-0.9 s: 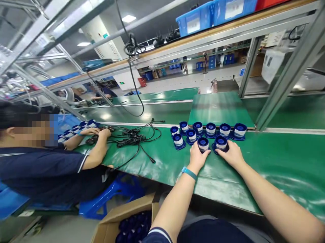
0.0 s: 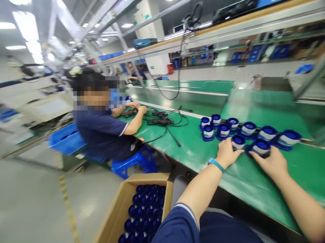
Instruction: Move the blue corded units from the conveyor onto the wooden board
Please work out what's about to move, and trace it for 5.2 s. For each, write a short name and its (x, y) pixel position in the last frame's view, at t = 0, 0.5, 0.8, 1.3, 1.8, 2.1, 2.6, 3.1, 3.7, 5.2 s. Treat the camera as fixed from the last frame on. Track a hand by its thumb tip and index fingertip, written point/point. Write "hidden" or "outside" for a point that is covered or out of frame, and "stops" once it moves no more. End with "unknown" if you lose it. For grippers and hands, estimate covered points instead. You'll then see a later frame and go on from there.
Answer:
blue plastic housing with white label: (238, 142) (235, 143) (236, 144) (234, 143) (233, 142) (234, 142) (234, 142) (234, 142) (238, 143) (245, 151)
blue plastic housing with white label: (261, 148) (259, 149) (258, 149) (253, 145) (247, 145) (247, 144) (248, 144) (248, 144) (253, 146) hidden
left hand: (246, 153)/(235, 140) (237, 146)/(231, 142) (238, 147)/(230, 142) (236, 148)/(227, 140) (236, 148)/(226, 139) (237, 148)/(226, 140) (236, 148)/(226, 140) (236, 149)/(227, 140) (238, 150)/(230, 140) (252, 160)/(238, 147)
right hand: (250, 151)/(263, 152) (253, 150)/(259, 147) (252, 150)/(259, 147) (249, 151)/(258, 144) (245, 152)/(252, 144) (246, 152)/(253, 144) (246, 152)/(253, 144) (246, 152)/(253, 144) (249, 152)/(256, 146) unknown

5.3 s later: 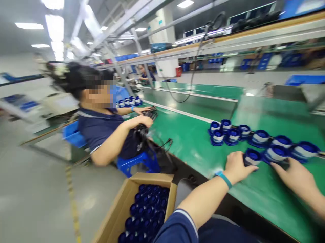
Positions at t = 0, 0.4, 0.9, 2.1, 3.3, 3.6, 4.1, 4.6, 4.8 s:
blue plastic housing with white label: (252, 158) (252, 157) (247, 151) hidden (252, 159) (252, 168) stops
copper-wound motor stator with black cord: hidden hidden (208, 129) (243, 131) (279, 158) (282, 163) (260, 162) (257, 166) (256, 166)
left hand: (261, 171)/(246, 157) (253, 168)/(246, 156) (204, 156)/(196, 143) (238, 218)/(245, 213) (266, 168)/(251, 150) (266, 178)/(253, 159) (263, 176)/(255, 160) (255, 177)/(249, 162) (250, 217)/(247, 216)
right hand: (273, 163)/(282, 164) (255, 171)/(255, 166) (231, 164)/(231, 157) (247, 135)/(243, 137) (278, 165)/(276, 163) (281, 170)/(280, 166) (259, 166)/(258, 164) (249, 174)/(256, 162) (247, 172)/(256, 162)

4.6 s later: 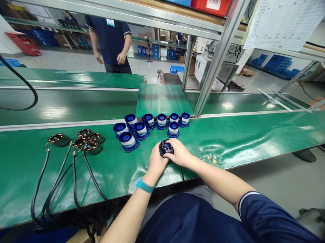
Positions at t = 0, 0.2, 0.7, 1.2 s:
left hand: (168, 156)/(161, 146) (174, 191)/(173, 191) (188, 191)/(191, 199) (187, 192)/(190, 200)

